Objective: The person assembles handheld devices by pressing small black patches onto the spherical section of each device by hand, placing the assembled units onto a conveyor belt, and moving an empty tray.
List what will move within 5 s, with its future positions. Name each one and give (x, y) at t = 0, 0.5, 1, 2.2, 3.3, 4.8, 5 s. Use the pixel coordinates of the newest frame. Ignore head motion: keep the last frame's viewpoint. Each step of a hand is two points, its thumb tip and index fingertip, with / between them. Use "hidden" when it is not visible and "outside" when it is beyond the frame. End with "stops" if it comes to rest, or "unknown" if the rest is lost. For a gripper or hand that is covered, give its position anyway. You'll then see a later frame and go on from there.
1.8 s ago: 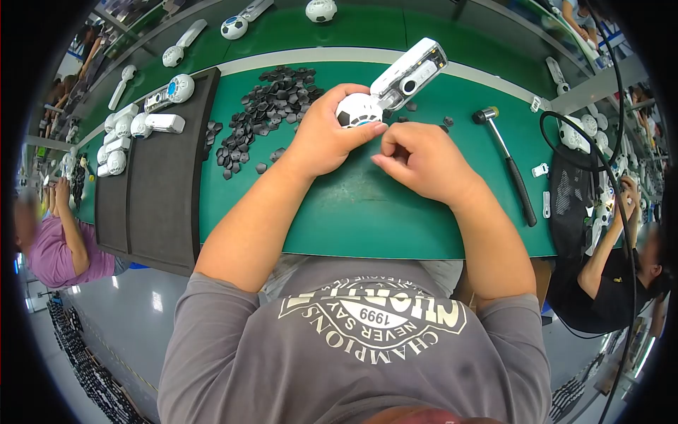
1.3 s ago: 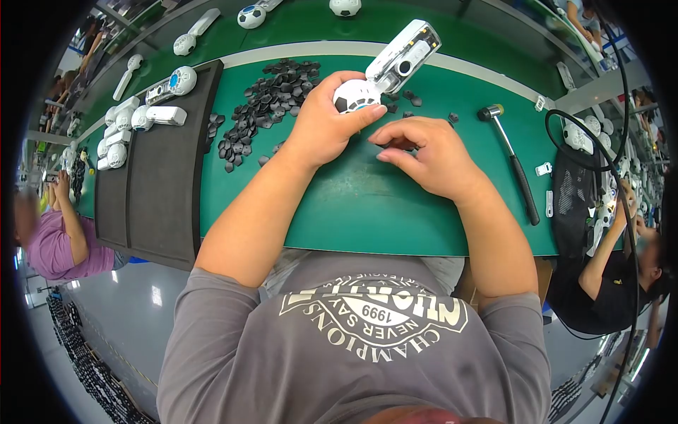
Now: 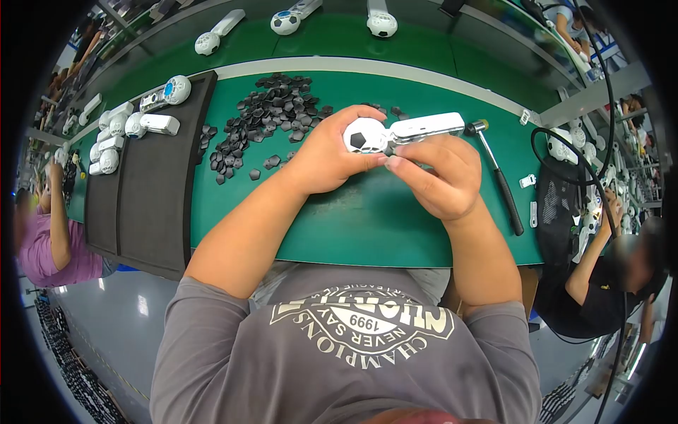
white handheld fan with soccer-ball head: (403, 130) (399, 129) (396, 148) (581, 236) (382, 19) (409, 40) (409, 40)
white handheld fan with soccer-ball head: (153, 124) (153, 124) (153, 124) (153, 124) (153, 124) (118, 124) (170, 72)
small black pentagon patch: (390, 152) (387, 165) (386, 148) hidden hidden hidden hidden
left hand: (383, 162)/(381, 122) (382, 159)/(382, 123) (387, 169)/(385, 137) (428, 188)/(423, 150) (370, 54)/(379, 30) (137, 125)/(129, 127) (188, 71)/(204, 63)
right hand: (398, 166)/(403, 166) (395, 169)/(401, 174) (391, 151)/(397, 143) (409, 185)/(380, 107) (332, 352)/(317, 351) (406, 149)/(417, 140) (404, 138)/(406, 125)

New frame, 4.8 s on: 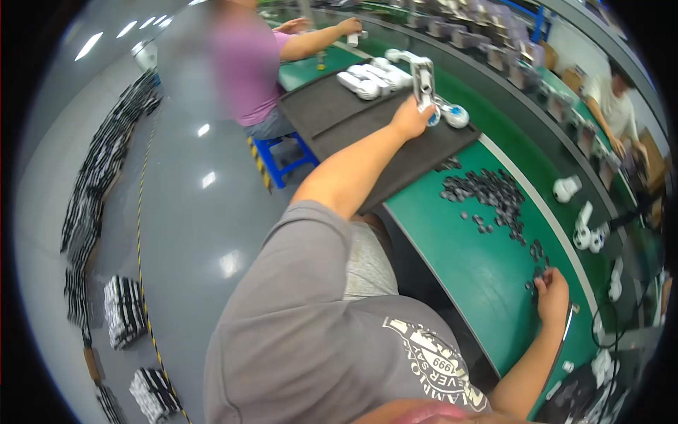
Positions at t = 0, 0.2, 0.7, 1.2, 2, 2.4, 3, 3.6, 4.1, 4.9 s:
white handheld fan with soccer-ball head: (426, 91) (501, 125) (546, 221) (550, 232) (553, 248) (553, 253) (553, 265) (547, 219) (548, 231) (545, 240)
left hand: (431, 107)/(420, 99) (504, 135)/(509, 139) (546, 243)/(545, 237) (551, 257)/(554, 243) (546, 274)/(554, 258) (544, 274)/(552, 262) (538, 284)/(549, 267) (544, 205)/(552, 226) (554, 228)/(553, 241) (555, 242)/(549, 255)
right hand: (538, 281)/(546, 282) (541, 276)/(547, 270) (549, 266)/(550, 263) (557, 270)/(561, 266) (549, 272)/(556, 269) (541, 270)/(551, 262) (539, 272)/(542, 260) (530, 280)/(537, 275) (548, 273)/(552, 273) (544, 266)/(550, 265)

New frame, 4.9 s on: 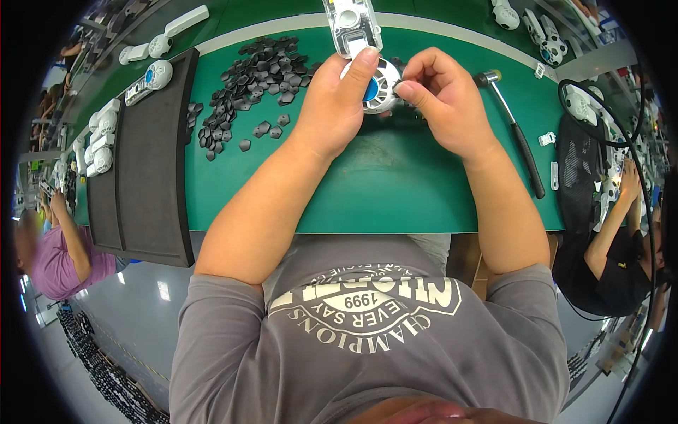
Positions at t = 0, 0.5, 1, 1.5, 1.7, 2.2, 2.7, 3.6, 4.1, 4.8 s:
white handheld fan with soccer-ball head: (361, 53) (361, 55) (361, 34) (357, 116) (359, 105) (357, 104) (355, 115) (365, 116) (365, 115) (361, 146)
small black pentagon patch: hidden hidden hidden hidden hidden (409, 66) (399, 81) (419, 79) (420, 87) (410, 121)
left hand: (369, 46)/(387, 64) (371, 51)/(383, 66) (382, 56)/(379, 58) (364, 80)/(379, 44) (367, 49)/(373, 56) (359, 47)/(368, 53) (358, 48)/(372, 61) (401, 100)/(383, 55) (404, 100)/(390, 53) (410, 141)/(408, 107)
right hand: (394, 90)/(404, 76) (385, 92)/(405, 84) (394, 78)/(407, 72) (387, 98)/(393, 86) (401, 79)/(406, 74) (419, 70)/(425, 63) (412, 89)/(419, 84) (431, 89)/(435, 91) (432, 96)/(442, 102) (414, 118)/(410, 93)

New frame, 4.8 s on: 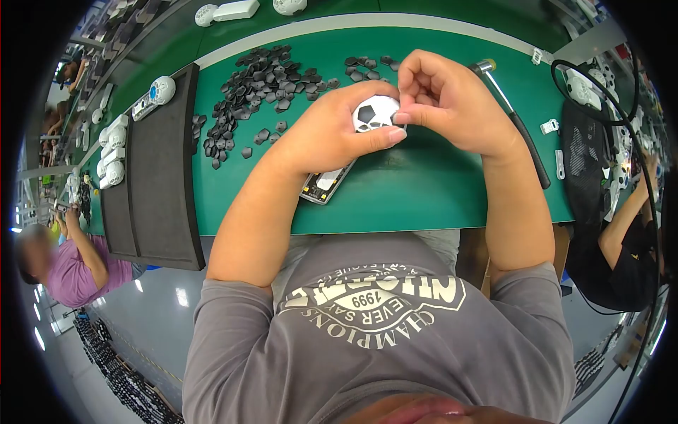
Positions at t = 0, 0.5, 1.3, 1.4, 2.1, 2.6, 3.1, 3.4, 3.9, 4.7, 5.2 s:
white handheld fan with soccer-ball head: (351, 146) (352, 145) (371, 246) (375, 235) (405, 74) (389, 104) (396, 72) (392, 80) (427, 201) (319, 113) (339, 122)
small black pentagon patch: hidden hidden hidden hidden (380, 86) (386, 108) hidden hidden hidden hidden hidden
left hand: (398, 137)/(396, 104) (397, 143)/(395, 100) (398, 285)/(412, 227) (390, 258)/(401, 185) (389, 113)/(376, 78) (397, 130)/(384, 97) (382, 115)/(373, 79) (382, 126)/(377, 91) (226, 49)/(281, 27) (328, 50)/(332, 43) (355, 76)/(360, 57)
right hand: (400, 115)/(394, 90) (384, 120)/(359, 81) (389, 83)/(391, 73) (388, 83)/(388, 74) (389, 91)/(392, 81) (395, 107)/(399, 101) (372, 104)/(357, 63) (360, 124)/(348, 71) (418, 95)/(419, 81) (390, 93)/(397, 89) (409, 73)/(412, 73)

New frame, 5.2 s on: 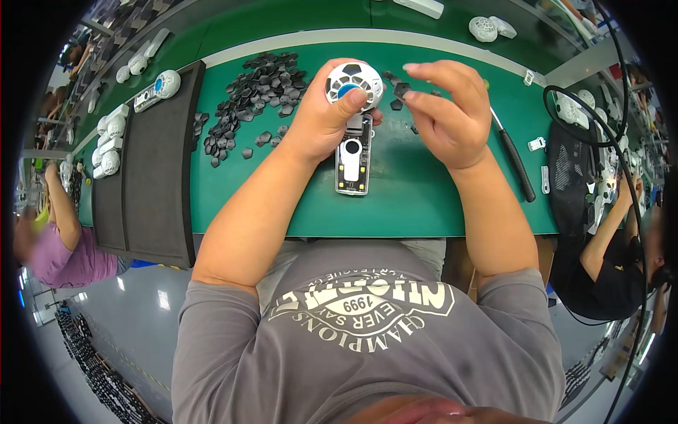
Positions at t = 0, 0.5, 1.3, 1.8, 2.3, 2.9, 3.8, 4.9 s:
white handheld fan with soccer-ball head: (354, 125) (364, 135) (427, 184) (413, 165) outside outside stops
white handheld fan with soccer-ball head: (158, 90) (158, 90) (158, 90) (158, 90) (158, 90) (149, 101) (360, 115) (367, 122)
small black pentagon patch: (403, 90) (386, 99) hidden hidden hidden hidden hidden hidden
small black pentagon patch: hidden hidden hidden hidden hidden hidden (415, 91) (399, 84)
left hand: (362, 88)/(365, 71) (370, 88)/(377, 84) (362, 91)/(389, 106) (396, 109)/(402, 117) (280, 19)/(279, 14) (154, 115)/(152, 85) (354, 60)/(376, 74) (392, 81)/(380, 68)
right hand: (411, 89)/(414, 89) (387, 107)/(388, 98) (382, 137)/(368, 99) (395, 122)/(394, 74) (398, 101)/(401, 79) (401, 96)/(401, 94) (415, 97)/(428, 101) (406, 82)/(387, 65)

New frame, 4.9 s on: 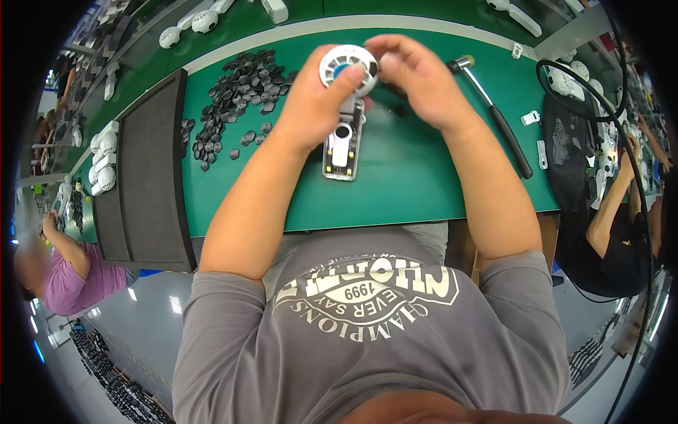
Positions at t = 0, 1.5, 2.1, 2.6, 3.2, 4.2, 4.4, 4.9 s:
white handheld fan with soccer-ball head: (345, 110) (339, 134) (339, 139) (349, 144) (346, 139) (403, 174) (337, 6) (307, 33)
left hand: (364, 66)/(355, 54) (380, 122)/(363, 86) (385, 130)/(369, 93) (396, 130)/(385, 97) (387, 132)/(376, 92) (417, 203)/(434, 137) (379, 21)/outside (324, 41)/(342, 39)
right hand: (380, 65)/(361, 50) (380, 84)/(380, 86) (370, 103)/(386, 95) (371, 102)/(391, 101) (371, 106)/(340, 64) (401, 86)/(410, 81) (401, 72)/(408, 66) (410, 64)/(420, 66)

